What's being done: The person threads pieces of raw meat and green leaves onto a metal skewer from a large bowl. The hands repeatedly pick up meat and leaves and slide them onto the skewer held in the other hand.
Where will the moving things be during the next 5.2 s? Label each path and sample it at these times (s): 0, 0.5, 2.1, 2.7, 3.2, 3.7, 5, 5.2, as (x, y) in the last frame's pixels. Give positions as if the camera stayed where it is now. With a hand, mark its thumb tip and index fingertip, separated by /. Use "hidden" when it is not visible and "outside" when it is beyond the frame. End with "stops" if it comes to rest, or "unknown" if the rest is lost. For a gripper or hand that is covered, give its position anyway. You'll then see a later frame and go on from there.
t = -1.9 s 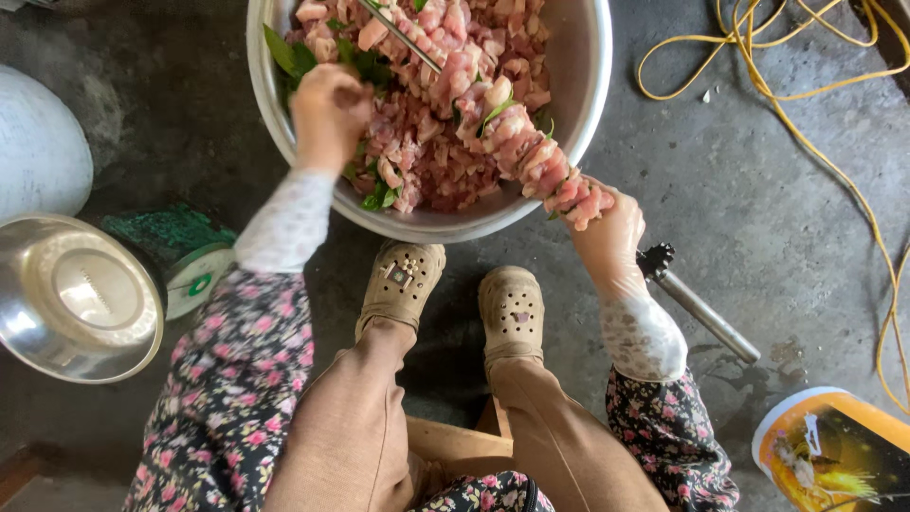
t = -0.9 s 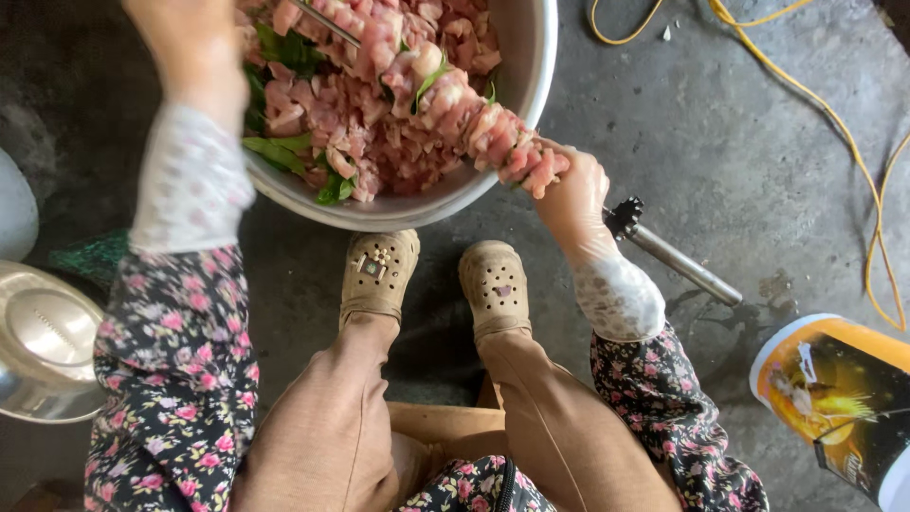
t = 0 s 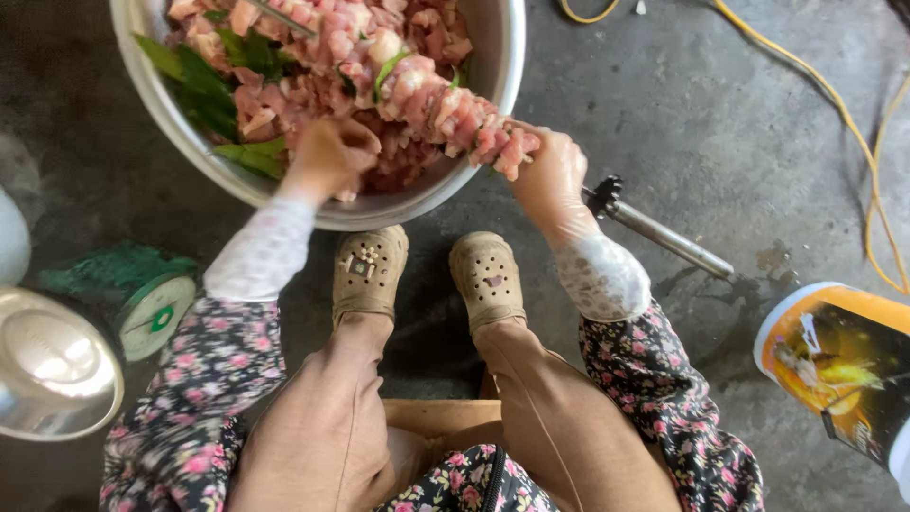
left hand: (369, 154)/(367, 143) (286, 98)/(286, 81) outside (330, 106)/(334, 95) outside (240, 24)/(243, 13) (308, 118)/(295, 104) (321, 124)/(302, 100)
right hand: (506, 144)/(506, 124) (504, 147)/(505, 128) (501, 145)/(504, 126) (503, 139)/(504, 126) (506, 145)/(509, 128) (496, 145)/(502, 127) (489, 156)/(505, 130) (489, 152)/(504, 131)

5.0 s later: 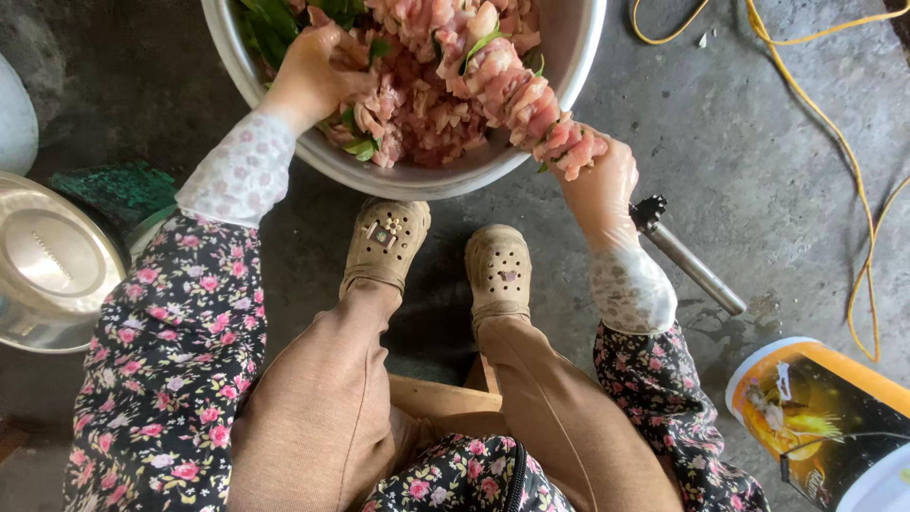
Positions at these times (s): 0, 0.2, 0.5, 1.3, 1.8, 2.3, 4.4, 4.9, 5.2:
left hand: (371, 68)/(360, 51) (383, 77)/(369, 48) (436, 147)/(433, 149) (432, 115)/(431, 114) (448, 129)/(448, 122) (438, 114)/(437, 118) unknown
right hand: (543, 148)/(563, 126) (545, 144)/(562, 128) (549, 140)/(561, 129) (559, 139)/(567, 124) (540, 142)/(558, 126) (554, 136)/(559, 124) (540, 154)/(560, 134) (549, 144)/(558, 135) (543, 152)/(559, 133)

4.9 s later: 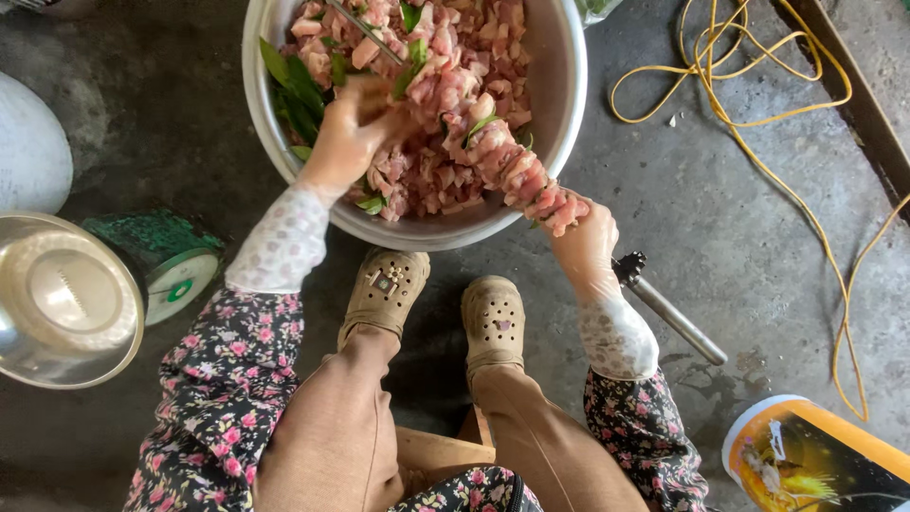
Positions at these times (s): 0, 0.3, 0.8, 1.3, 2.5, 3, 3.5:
piece of raw meat: hidden (362, 96) hidden hidden (368, 18) (378, 26) (379, 36)
left hand: (394, 116)/(394, 87) (369, 94)/(384, 93) outside (339, 4)/outside outside outside outside

